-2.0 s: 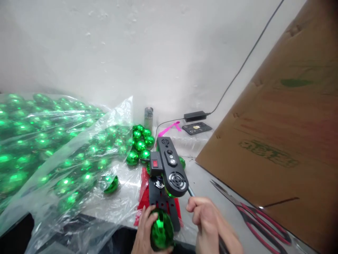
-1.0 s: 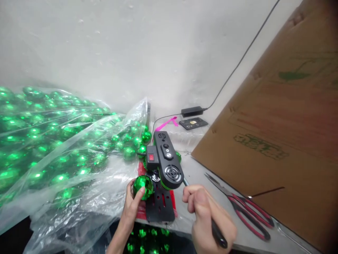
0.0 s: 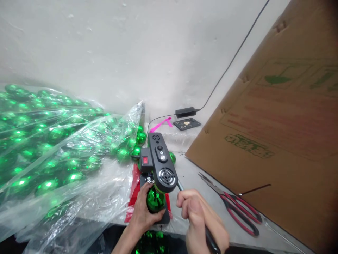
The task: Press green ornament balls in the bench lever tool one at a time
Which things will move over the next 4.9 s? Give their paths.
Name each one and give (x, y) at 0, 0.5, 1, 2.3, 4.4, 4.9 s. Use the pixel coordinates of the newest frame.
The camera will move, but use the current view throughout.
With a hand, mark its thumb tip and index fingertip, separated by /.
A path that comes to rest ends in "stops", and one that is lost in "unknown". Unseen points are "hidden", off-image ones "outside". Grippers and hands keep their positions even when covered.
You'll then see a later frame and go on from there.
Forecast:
green faceted ornament ball: (123, 155) (123, 155) (123, 155) (123, 155) (133, 183) (151, 197)
black-handled metal press lever: (200, 222) (193, 221) (192, 222) (193, 225) (199, 219) (200, 222)
left hand: (160, 209)/(151, 184) (160, 209)/(152, 185) (159, 208)/(152, 185) (161, 206)/(152, 183) (128, 177)/(130, 174) (153, 200)/(141, 183)
right hand: (190, 197)/(178, 217) (189, 209)/(177, 226) (188, 208)/(178, 226) (190, 212)/(178, 228) (192, 193)/(183, 219) (190, 198)/(181, 221)

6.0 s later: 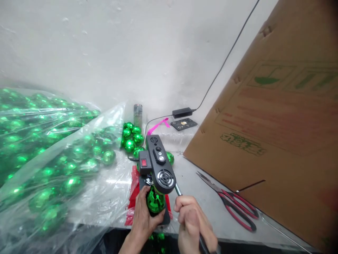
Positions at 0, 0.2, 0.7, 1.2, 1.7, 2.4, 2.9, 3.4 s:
green faceted ornament ball: (108, 157) (108, 157) (108, 157) (108, 157) (108, 157) (108, 157) (107, 157) (122, 167)
black-handled metal press lever: (192, 224) (192, 223) (192, 223) (191, 224) (191, 224) (198, 217) hidden hidden
left hand: (157, 208)/(148, 188) (157, 207)/(147, 188) (158, 206)/(148, 188) (158, 206)/(148, 187) (157, 204)/(148, 187) (156, 212)/(145, 194) (116, 165)/(114, 156) (121, 163)/(119, 160)
right hand: (189, 206)/(179, 226) (188, 207)/(178, 226) (191, 208)/(179, 228) (190, 208)/(178, 228) (190, 209)/(178, 227) (194, 197)/(184, 223) unknown

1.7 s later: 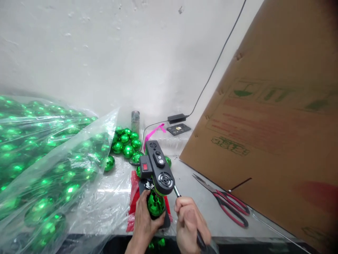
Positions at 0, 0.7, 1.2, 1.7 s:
green faceted ornament ball: (108, 164) (108, 164) (108, 163) (123, 173)
black-handled metal press lever: (191, 221) (196, 212) hidden hidden
left hand: (157, 208)/(148, 191) (156, 217)/(145, 199) (116, 171)/(113, 162) (121, 168)/(118, 166)
right hand: (189, 207)/(179, 226) (191, 195)/(185, 220) unknown

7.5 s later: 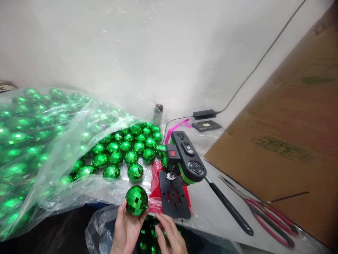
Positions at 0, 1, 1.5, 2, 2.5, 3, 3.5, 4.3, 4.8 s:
green faceted ornament ball: (137, 200) (169, 193) (170, 192) (174, 193) (176, 195) stops
black-handled metal press lever: (230, 207) (230, 207) (230, 207) (230, 207) (227, 212) (224, 214) (224, 214) (223, 213) (210, 214)
left hand: (127, 198)/(134, 197) (174, 198)/(161, 180) (176, 199)/(163, 180) (178, 201)/(167, 180) (179, 205)/(169, 181) (179, 206)/(170, 182) (179, 205)/(170, 181) stops

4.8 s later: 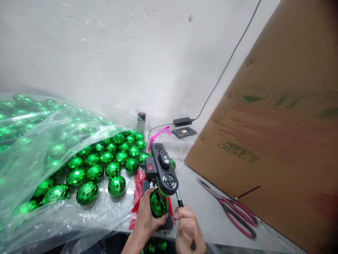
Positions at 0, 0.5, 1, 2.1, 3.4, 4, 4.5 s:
green faceted ornament ball: (117, 186) (117, 186) (117, 186) (144, 193) (160, 206) stops
black-handled metal press lever: (185, 222) (198, 211) (198, 214) (196, 217) (200, 216) (197, 224) (195, 225)
right hand: (190, 220)/(180, 233) (195, 200)/(189, 225) (191, 204)/(184, 218) (193, 205)/(190, 227) (194, 197)/(189, 217) (195, 211)/(186, 229) (194, 211)/(183, 228)

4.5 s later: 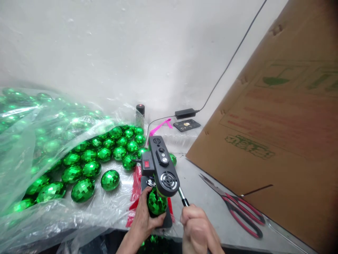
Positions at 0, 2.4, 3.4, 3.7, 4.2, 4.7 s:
green faceted ornament ball: (110, 181) (110, 181) (144, 202) (154, 206) (158, 205) (158, 202)
black-handled metal press lever: (195, 225) (198, 225) (203, 223) (204, 224) (200, 225) (196, 224)
left hand: (160, 212)/(150, 188) (143, 241)/(144, 238) (148, 196)/(137, 181) (156, 208)/(145, 187) (161, 209)/(149, 188) (161, 210)/(151, 189)
right hand: (194, 219)/(181, 236) (193, 209)/(187, 234) (195, 201)/(188, 230) (194, 204)/(188, 230) (193, 211)/(187, 238) (196, 218)/(184, 238)

